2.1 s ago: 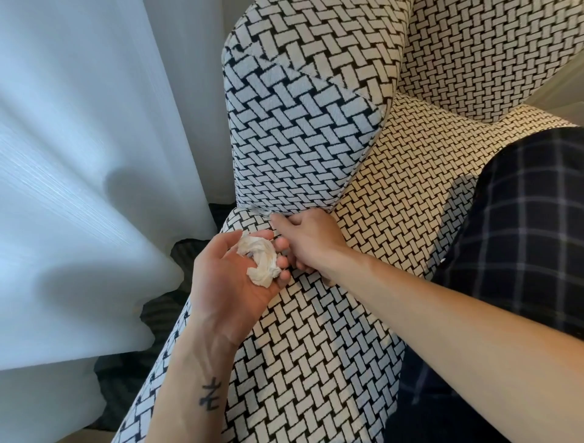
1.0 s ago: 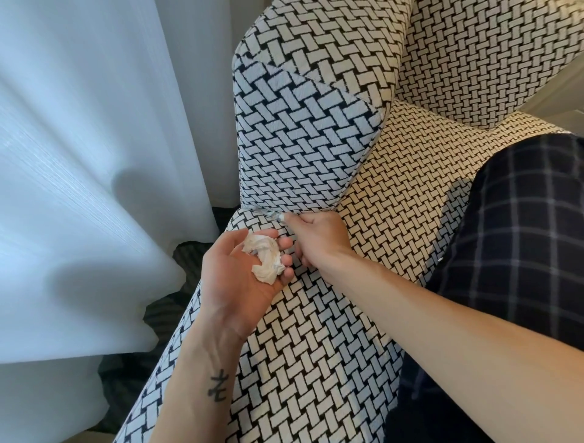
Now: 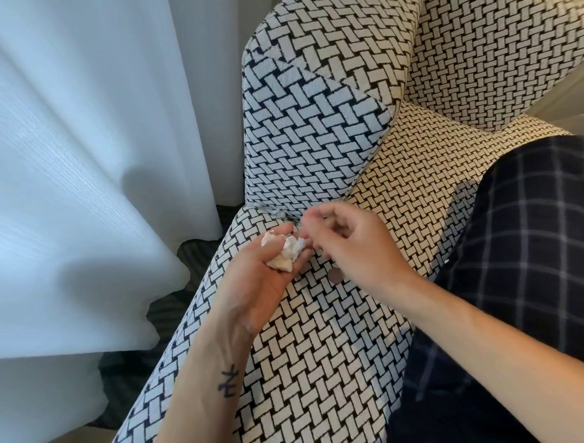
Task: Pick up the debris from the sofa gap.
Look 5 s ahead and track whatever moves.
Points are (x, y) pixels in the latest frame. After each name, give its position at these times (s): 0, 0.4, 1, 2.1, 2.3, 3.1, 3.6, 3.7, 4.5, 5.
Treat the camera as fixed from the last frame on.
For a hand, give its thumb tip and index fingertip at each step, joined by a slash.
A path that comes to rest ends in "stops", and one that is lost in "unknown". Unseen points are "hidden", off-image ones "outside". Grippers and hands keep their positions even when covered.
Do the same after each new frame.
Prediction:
crumpled white tissue wad: (284, 252) (280, 249) (271, 250) (266, 251) (264, 250) (271, 251) (273, 250) (273, 251) (265, 251) (266, 249)
white tissue scrap: (272, 210) (272, 210) (272, 210) (266, 209) (260, 208) (271, 213) hidden hidden hidden hidden
left hand: (283, 241)/(294, 229) (278, 238)/(288, 226) (249, 227)/(280, 226) (246, 228)/(272, 225) (244, 229)/(272, 224) (255, 229)/(276, 224) (266, 235)/(277, 222) (266, 237)/(275, 222) (260, 234)/(270, 223) (257, 233)/(272, 226)
right hand: (303, 220)/(302, 219) (288, 211)/(282, 217) (273, 215)/(282, 237) (272, 211)/(273, 227) (265, 207)/(271, 224) (292, 215)/(280, 212) (288, 231)/(274, 205) (295, 219)/(275, 197) (317, 238)/(292, 225) (313, 232)/(290, 218)

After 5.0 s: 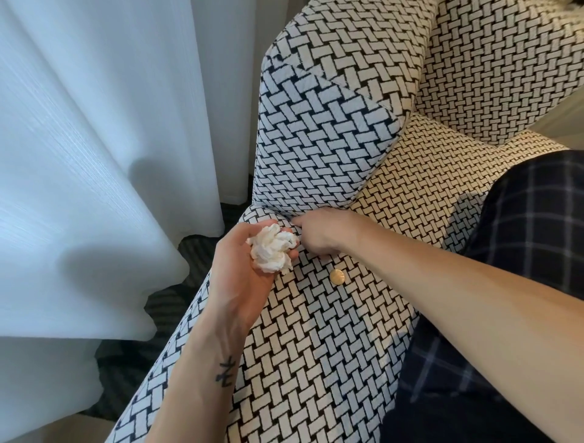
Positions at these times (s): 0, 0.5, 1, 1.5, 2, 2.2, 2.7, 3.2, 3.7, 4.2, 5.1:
crumpled white tissue wad: (272, 248) (273, 247) (273, 248) (276, 249) (277, 248) (277, 248) (280, 249) (286, 249) (280, 240) (248, 232) (267, 249)
left hand: (264, 231)/(279, 225) (238, 223)/(275, 224) (221, 223)/(274, 224) (233, 221)/(281, 225) (229, 220)/(281, 223) (232, 219)/(282, 223) (241, 220)/(284, 224) (272, 225)/(301, 222) (277, 226)/(286, 212) (243, 225)/(245, 205) (270, 226)/(283, 210)
right hand: (317, 234)/(295, 219) (320, 242)/(297, 214) (323, 233)/(297, 209) (327, 223)/(307, 209) (329, 224)/(314, 226) (338, 225)/(315, 221) (346, 240)/(313, 218) (305, 225)/(292, 210) (304, 234)/(285, 201) (293, 264)/(283, 230) (261, 220)/(256, 209)

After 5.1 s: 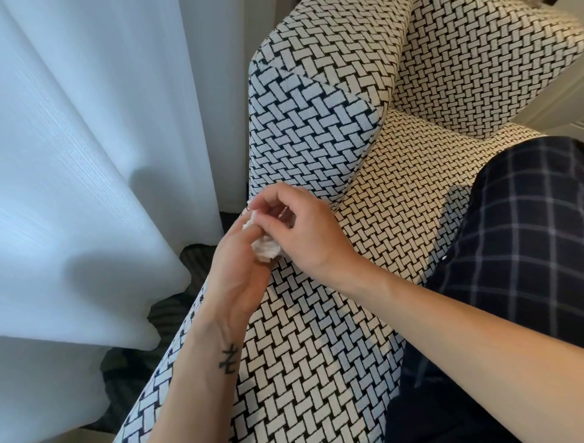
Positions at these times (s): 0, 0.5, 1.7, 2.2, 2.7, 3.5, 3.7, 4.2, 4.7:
crumpled white tissue wad: (265, 243) (272, 234) (377, 188) (471, 105) (486, 56) (492, 29) (509, 37) outside outside
left hand: (267, 222)/(279, 207) (260, 218)/(275, 210) (444, 152)/(444, 152) (550, 53)/(557, 56) (552, 2)/(554, 7) outside outside outside outside
right hand: (258, 216)/(252, 205) (298, 215)/(294, 195) (500, 157)/(507, 148) outside (583, 8)/(581, 1) outside outside outside outside

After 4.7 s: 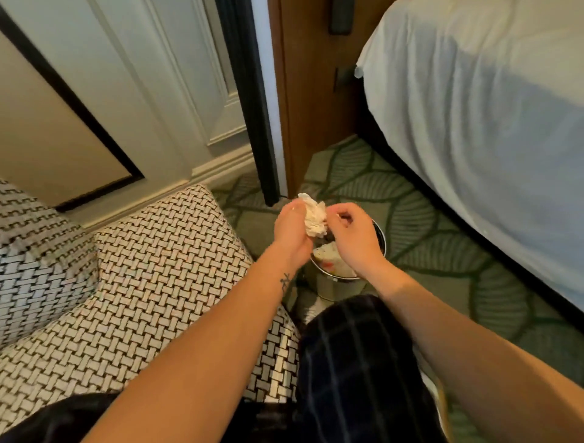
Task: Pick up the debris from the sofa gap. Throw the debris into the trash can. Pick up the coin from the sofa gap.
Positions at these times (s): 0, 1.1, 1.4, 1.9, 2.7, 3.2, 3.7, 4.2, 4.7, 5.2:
crumpled white tissue wad: (314, 216) (334, 257) (334, 257) hidden hidden hidden hidden hidden hidden hidden
left hand: (309, 212)/(315, 204) (296, 205)/(306, 207) (200, 205)/(228, 201) outside outside outside outside outside outside outside
right hand: (331, 214)/(326, 214) (339, 214)/(329, 207) (251, 213)/(235, 202) outside outside outside outside outside outside outside

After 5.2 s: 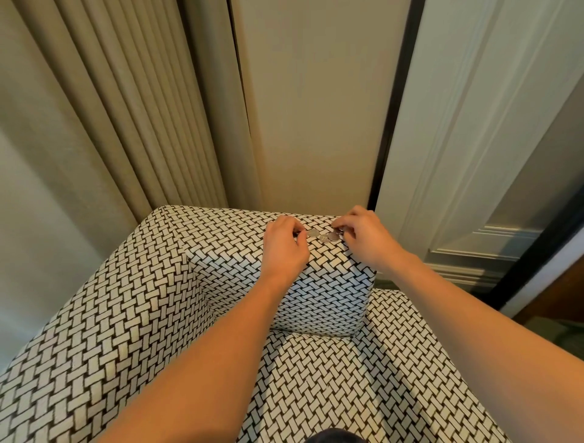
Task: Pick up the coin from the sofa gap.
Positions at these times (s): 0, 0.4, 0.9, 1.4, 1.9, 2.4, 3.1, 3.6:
small pile of silver coins: (324, 235) (324, 235) (329, 235) (323, 233) (321, 233) (317, 231) (307, 225) (310, 223)
left hand: (302, 230)/(305, 232) (296, 231)/(298, 223) (318, 225)/(315, 217) (316, 228)/(318, 226) (314, 231)/(316, 217) (311, 232)/(311, 212) (308, 238)/(310, 214) (307, 238)/(312, 215)
right hand: (346, 227)/(332, 225) (343, 232)/(335, 227) (342, 232)/(336, 228) (330, 239)/(325, 234) (325, 238)/(322, 229) (323, 239)/(322, 233) (307, 226)/(312, 218) (309, 228)/(312, 220)

